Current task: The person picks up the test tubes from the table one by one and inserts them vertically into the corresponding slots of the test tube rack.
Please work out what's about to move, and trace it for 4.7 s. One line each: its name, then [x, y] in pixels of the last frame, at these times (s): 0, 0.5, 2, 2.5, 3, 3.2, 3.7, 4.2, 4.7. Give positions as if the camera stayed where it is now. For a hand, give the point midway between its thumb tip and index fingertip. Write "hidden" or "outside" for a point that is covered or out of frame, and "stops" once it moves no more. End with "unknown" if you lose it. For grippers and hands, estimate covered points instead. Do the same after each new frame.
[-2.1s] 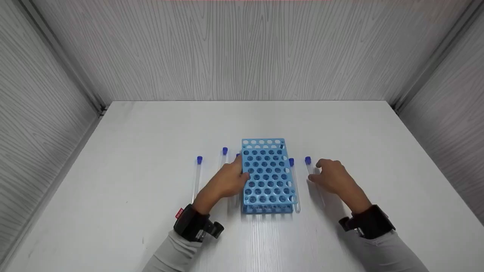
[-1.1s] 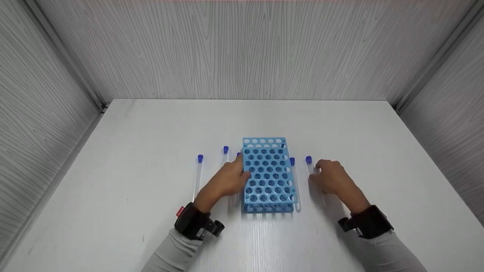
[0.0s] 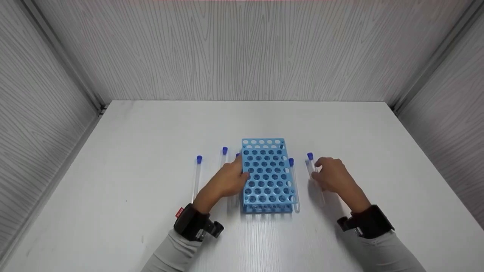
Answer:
clear test tube with blue cap: [317, 178] [315, 170] [308, 154] [304, 152] [297, 153] [296, 153] [294, 151] [292, 151] [287, 155]
right hand: [311, 167] [310, 162] [307, 144] [303, 142] [297, 143] [296, 144] [294, 143] [293, 144] [287, 148]

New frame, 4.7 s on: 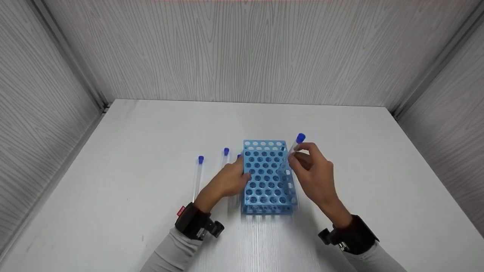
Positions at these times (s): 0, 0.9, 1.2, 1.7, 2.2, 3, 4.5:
clear test tube with blue cap: [289, 156] [283, 161] stops
right hand: [289, 150] [281, 156] [280, 157] [279, 158] [279, 158] [280, 158] [284, 155]

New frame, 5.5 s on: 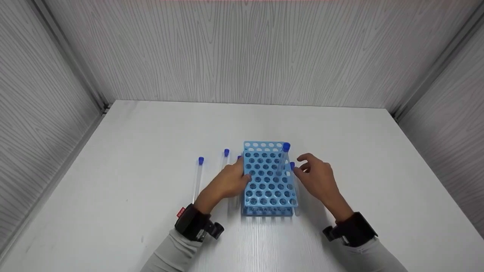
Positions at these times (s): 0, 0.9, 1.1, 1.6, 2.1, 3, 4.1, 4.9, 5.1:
clear test tube with blue cap: [296, 189] [296, 189] [296, 189] [299, 189] [300, 188] [303, 178] [307, 165] [299, 157] [297, 155]
right hand: [293, 160] [292, 171] [292, 173] [293, 176] [294, 177] [297, 166] [302, 152] [296, 145] [295, 144]

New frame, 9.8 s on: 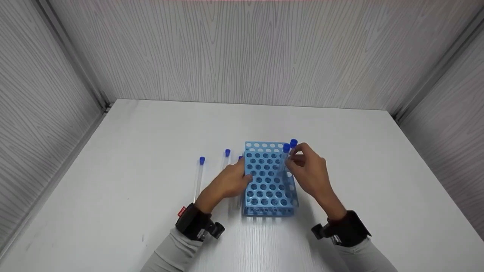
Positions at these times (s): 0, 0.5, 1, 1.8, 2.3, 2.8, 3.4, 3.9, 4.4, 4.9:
left hand: [247, 162] [246, 162] [246, 162] [246, 162] [246, 162] [246, 162] [246, 162] [246, 162] [245, 161] [235, 159]
right hand: [287, 154] [289, 154] [288, 159] [286, 164] [285, 165] [284, 166] [284, 172] stops

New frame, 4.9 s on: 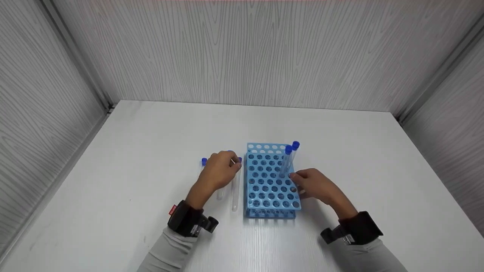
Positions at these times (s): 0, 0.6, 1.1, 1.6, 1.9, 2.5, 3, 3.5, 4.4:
left hand: [237, 161] [232, 159] [224, 159] [209, 159] [201, 160] [197, 168] stops

